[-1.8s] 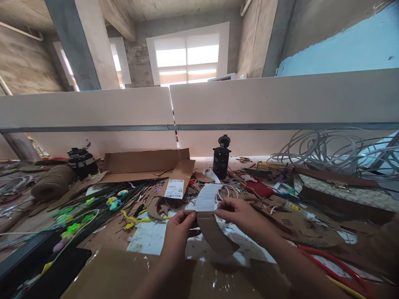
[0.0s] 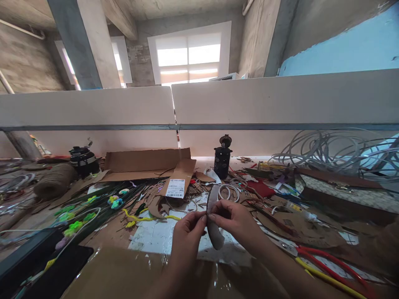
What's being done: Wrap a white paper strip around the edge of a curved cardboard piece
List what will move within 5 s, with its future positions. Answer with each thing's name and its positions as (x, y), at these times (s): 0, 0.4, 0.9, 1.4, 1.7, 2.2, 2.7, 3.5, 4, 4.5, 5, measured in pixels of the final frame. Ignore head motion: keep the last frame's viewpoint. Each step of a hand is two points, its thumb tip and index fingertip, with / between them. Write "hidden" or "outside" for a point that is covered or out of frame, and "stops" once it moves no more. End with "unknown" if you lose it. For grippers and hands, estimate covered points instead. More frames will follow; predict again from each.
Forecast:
curved brown and white cardboard piece: (213, 217) (212, 219) (213, 222) stops

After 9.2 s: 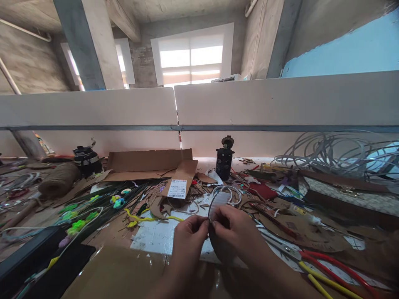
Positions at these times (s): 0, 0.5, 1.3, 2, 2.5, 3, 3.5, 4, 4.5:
curved brown and white cardboard piece: (217, 226) (215, 223) (215, 222) (215, 222) (203, 215) (211, 221) (216, 225) stops
left hand: (211, 221)/(212, 225) (209, 220)/(212, 223) (208, 221)/(213, 222) (208, 219)/(211, 222) (197, 208)/(197, 210) (205, 215)/(206, 217) (211, 218)/(213, 220) (215, 220)/(216, 220) (215, 220)/(218, 220)
right hand: (217, 223)/(219, 229) (214, 222)/(215, 228) (214, 221)/(215, 227) (219, 221)/(222, 227) (232, 207)/(232, 210) (220, 210)/(219, 212) (215, 217)/(215, 219) stops

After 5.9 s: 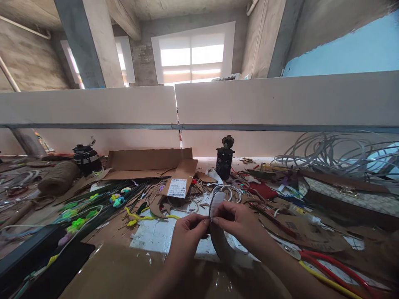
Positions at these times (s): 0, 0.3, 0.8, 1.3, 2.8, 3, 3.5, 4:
left hand: (214, 220)/(213, 223) (214, 221)/(213, 224) (214, 223)/(217, 225) (214, 222)/(216, 225) (206, 215)/(207, 217) (213, 216)/(209, 220) (217, 221)/(211, 225) (216, 223)/(213, 224)
right hand: (214, 219)/(216, 223) (214, 219)/(216, 223) (217, 221)/(219, 227) (219, 223)/(221, 227) (223, 214)/(225, 217) (220, 218)/(222, 220) (217, 224)/(217, 225) (218, 224)/(218, 224)

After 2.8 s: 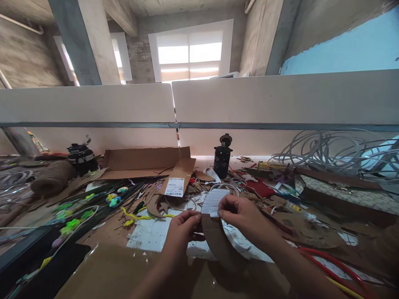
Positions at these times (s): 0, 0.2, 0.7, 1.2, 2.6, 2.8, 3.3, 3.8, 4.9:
left hand: (204, 215)/(204, 217) (211, 216)/(207, 219) (214, 220)/(209, 224) (213, 223)/(211, 223) (211, 226)/(212, 221) (209, 226)/(213, 220) (211, 221)/(210, 217) (211, 221)/(212, 219) (210, 220)/(212, 225)
right hand: (220, 213)/(222, 216) (217, 217)/(219, 219) (214, 223)/(215, 224) (215, 223)/(215, 223) (215, 221)/(215, 221) (215, 220)/(216, 221) (213, 218)/(215, 221) (213, 218)/(214, 220) (217, 218)/(217, 221)

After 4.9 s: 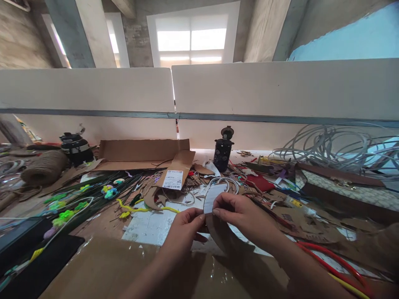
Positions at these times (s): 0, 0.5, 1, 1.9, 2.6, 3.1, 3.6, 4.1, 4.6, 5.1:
left hand: (209, 214)/(210, 219) (209, 212)/(207, 217) (208, 211)/(205, 213) (211, 214)/(205, 217) (213, 215)/(205, 218) (211, 215)/(204, 218) (212, 213)/(205, 217) (212, 215)/(206, 218) stops
right hand: (216, 212)/(216, 215) (221, 206)/(223, 210) (218, 206)/(219, 211) (211, 216)/(211, 220) stops

